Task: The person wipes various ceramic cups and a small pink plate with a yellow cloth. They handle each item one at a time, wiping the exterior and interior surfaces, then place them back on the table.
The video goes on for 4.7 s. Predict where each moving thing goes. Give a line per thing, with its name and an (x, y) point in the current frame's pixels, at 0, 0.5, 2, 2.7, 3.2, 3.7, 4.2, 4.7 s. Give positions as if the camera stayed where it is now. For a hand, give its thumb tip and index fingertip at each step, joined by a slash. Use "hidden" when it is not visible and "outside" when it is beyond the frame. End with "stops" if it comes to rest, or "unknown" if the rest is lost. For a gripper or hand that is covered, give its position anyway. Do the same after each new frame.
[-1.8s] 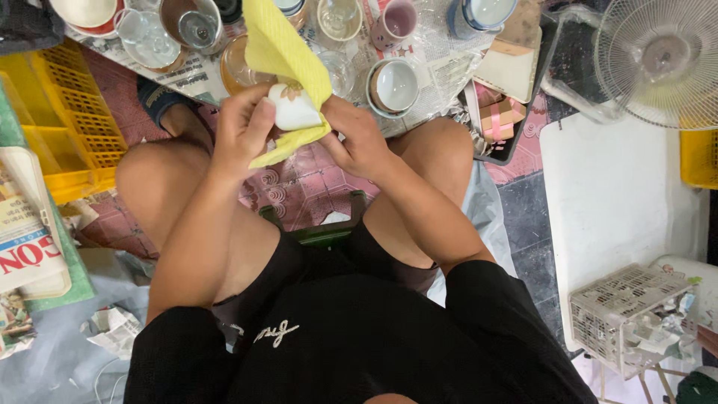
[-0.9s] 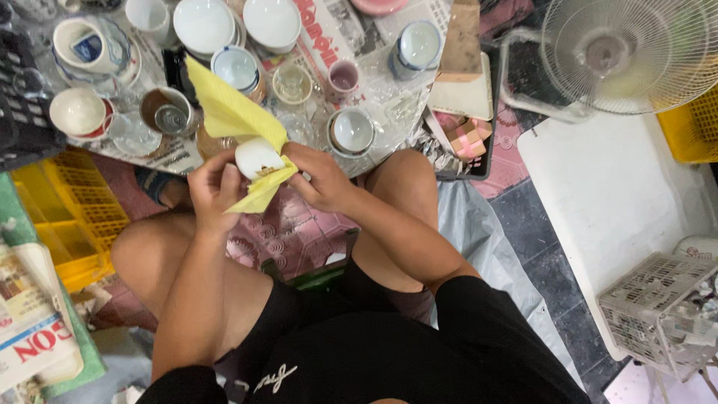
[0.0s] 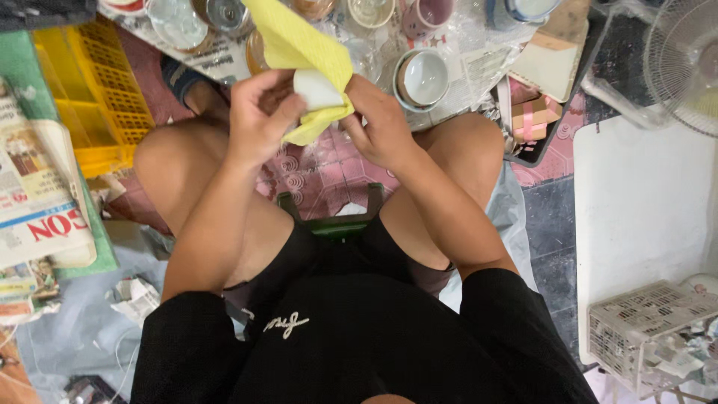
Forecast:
yellow cloth: (305, 54) (325, 27) (321, 56) (329, 44) (331, 85) (343, 72) (341, 102) (334, 118)
small white cup: (316, 90) (299, 79) (302, 114) (302, 94) (290, 101) (257, 82) (302, 72) hidden
left hand: (303, 98)/(306, 73) (287, 100)/(281, 50) (261, 123)/(301, 88) (252, 97)/(297, 69) (240, 109)/(292, 74) (198, 87)/(263, 55) (287, 90)/(298, 53) (336, 118)/(345, 97)
right hand: (339, 114)/(337, 106) (356, 111)/(355, 95) (345, 105)/(345, 87) (359, 95)/(368, 70) (380, 61)/(379, 56) (382, 89)/(397, 53) (364, 124)/(365, 87) (323, 134)/(340, 94)

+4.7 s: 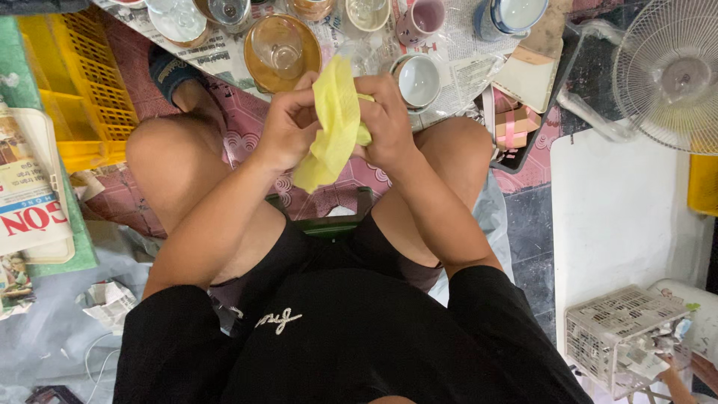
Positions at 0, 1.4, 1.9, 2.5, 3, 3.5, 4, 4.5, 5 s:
yellow cloth: (334, 121) (344, 107) (344, 102) (330, 100) (360, 123) (483, 188) (456, 166) (452, 157) (461, 94)
small white cup: hidden (310, 108) (322, 114) (328, 134) (331, 146) (427, 19) outside outside (438, 2)
left hand: (335, 121)/(343, 102) (335, 114)/(333, 84) (337, 114)/(338, 81) (337, 110)/(338, 83) (319, 151)/(341, 116) (428, 50)/(422, 1) (421, 9)/outside (436, 13)/outside (491, 42)/outside
right hand: (322, 136)/(341, 97) (342, 94)/(349, 67) (375, 74)/(357, 58) (370, 95)/(355, 81) (424, 78)/(407, 75) (485, 144)/(465, 158) (461, 123)/(454, 140) (464, 108)/(451, 131) (525, 64)/(484, 72)

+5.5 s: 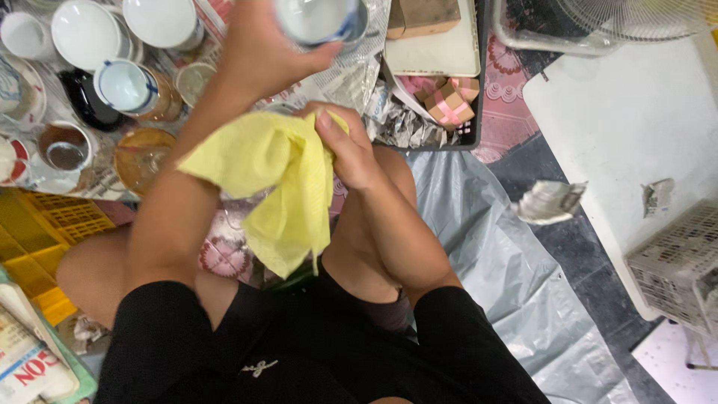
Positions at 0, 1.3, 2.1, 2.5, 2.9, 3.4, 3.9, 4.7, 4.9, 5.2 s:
yellow cloth: (278, 177) (125, 208) (147, 196) (141, 202) (160, 203) (184, 175) (188, 189) (176, 209) (174, 216) (191, 202)
blue and white checkered cup: (316, 17) (136, 237) (150, 211) (112, 247) (160, 209) (155, 208) (159, 218) (169, 216) (159, 212) (157, 188)
left hand: (319, 61)/outside (136, 237)/(146, 187) (118, 191)/(166, 179) (122, 258)/(118, 192) (126, 216)/(181, 181) (172, 221)/(166, 172) (123, 235)/(163, 182) (183, 235)/(173, 179) (184, 235)/(148, 178) (186, 230)/(131, 201)
right hand: (323, 113)/(296, 133) (180, 242)/(176, 220) (175, 249)/(166, 226) (163, 250)/(171, 237) (179, 235)/(177, 216) (196, 232)/(199, 214) (199, 243)/(176, 228) (188, 244)/(178, 232) (182, 227)/(182, 226) (202, 193)/(198, 197)

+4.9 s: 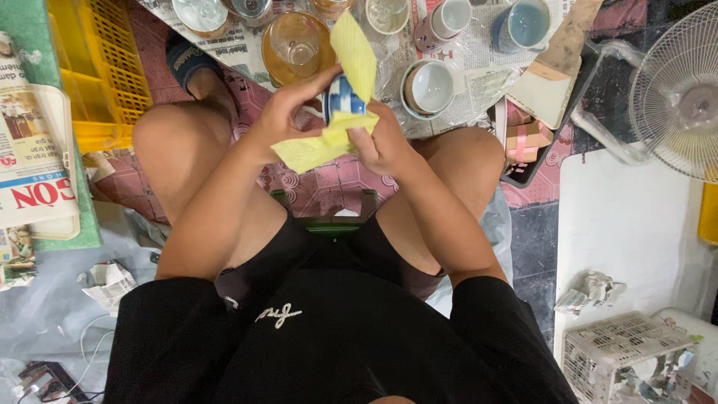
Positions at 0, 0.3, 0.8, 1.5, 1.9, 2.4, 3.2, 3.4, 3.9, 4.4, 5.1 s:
yellow cloth: (342, 112) (344, 109) (362, 112) (351, 103) (353, 101) (368, 102) (350, 93) (349, 105) (354, 105) (358, 110) (353, 89)
blue and white checkered cup: (343, 100) (357, 78) (349, 107) (341, 88) (351, 81) (344, 107) (338, 92) (343, 87) (357, 80) (343, 102) (340, 89)
left hand: (336, 134)/(339, 65) (349, 131)/(351, 75) (323, 107)/(338, 67) (340, 135)/(336, 57) (352, 130)/(344, 62) (304, 92)/(335, 77) (332, 126)/(335, 58) (338, 128)/(335, 50) (356, 129)/(348, 74) (314, 110)/(343, 90) (337, 124)/(338, 62)
right hand: (350, 126)/(334, 125) (368, 106)/(347, 108) (340, 147)/(338, 126) (363, 119)/(346, 107) (362, 113)/(349, 99) (336, 145)/(335, 117) (343, 130)/(338, 113) (351, 125)/(341, 111) (378, 115)/(361, 95) (355, 151)/(345, 117) (358, 121)/(352, 115)

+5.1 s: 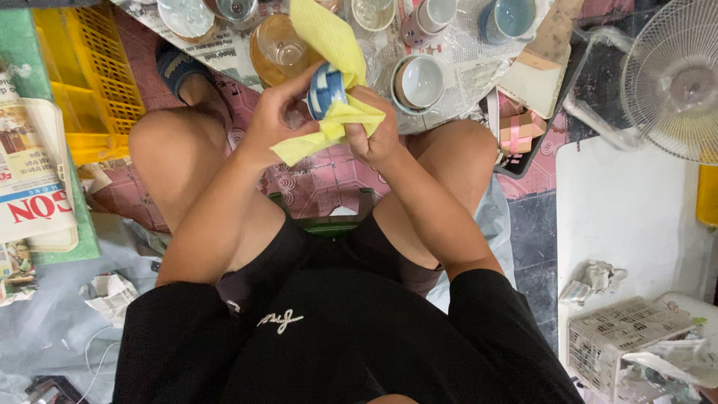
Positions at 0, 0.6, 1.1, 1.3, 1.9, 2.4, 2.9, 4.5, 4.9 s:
yellow cloth: (339, 90) (341, 103) (331, 123) (330, 134) (328, 122) (354, 96) (330, 100) (416, 108) (433, 145)
blue and white checkered cup: (326, 91) (333, 86) (341, 85) (339, 98) (328, 99) (340, 131) (339, 137) (386, 80) outside
left hand: (326, 126)/(324, 64) (338, 124)/(326, 65) (340, 136)/(343, 93) (334, 142)/(336, 85) (332, 131)/(328, 82) (338, 151)/(337, 84) (334, 151)/(332, 98) (351, 134)/(373, 37) outside
right hand: (346, 121)/(340, 115) (357, 111)/(343, 105) (358, 134)/(329, 107) (337, 175)/(320, 137) (325, 143)/(318, 133) (394, 100)/(353, 76) (364, 104)/(339, 86) (499, 107)/(470, 80) (495, 130)/(461, 109)

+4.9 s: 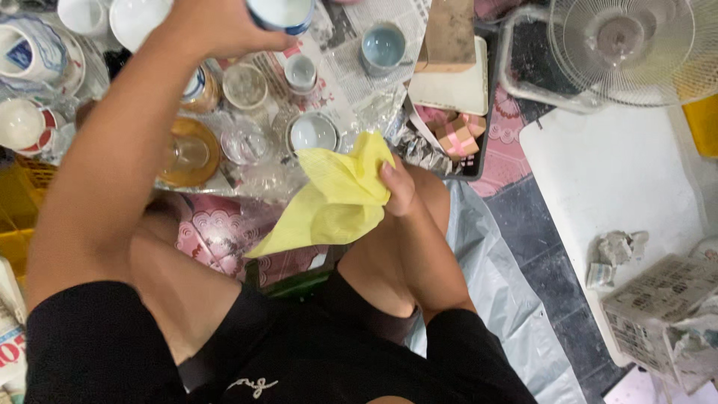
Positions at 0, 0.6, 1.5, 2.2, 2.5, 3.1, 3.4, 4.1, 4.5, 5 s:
yellow cloth: (337, 196) (334, 155) (348, 138) (358, 93) (199, 157) (178, 207) (170, 195) (217, 213) (244, 198) (238, 223)
blue and white checkered cup: (280, 9) (298, 20) (286, 24) stops
light blue mug: (383, 48) (383, 48) (375, 54) (165, 166) (167, 203) (167, 195) (139, 206) (201, 196) (203, 191) (196, 236)
left hand: (290, 46)/(270, 6) (291, 47)/(274, 32) (359, 82)/(371, 28) (152, 202)/(162, 116) (195, 233)/(147, 161) (175, 197)/(191, 173) (164, 214)/(162, 173) (180, 207)/(205, 166) (205, 220)/(185, 169) (171, 246)/(183, 195)
right hand: (386, 165)/(357, 151) (377, 136)/(351, 144) (399, 133)/(377, 119) (412, 84)/(389, 67) (231, 207)/(233, 175) (202, 250)/(216, 238) (194, 242)/(192, 230) (237, 234)/(212, 227) (255, 220)/(250, 217) (253, 244)/(240, 240)

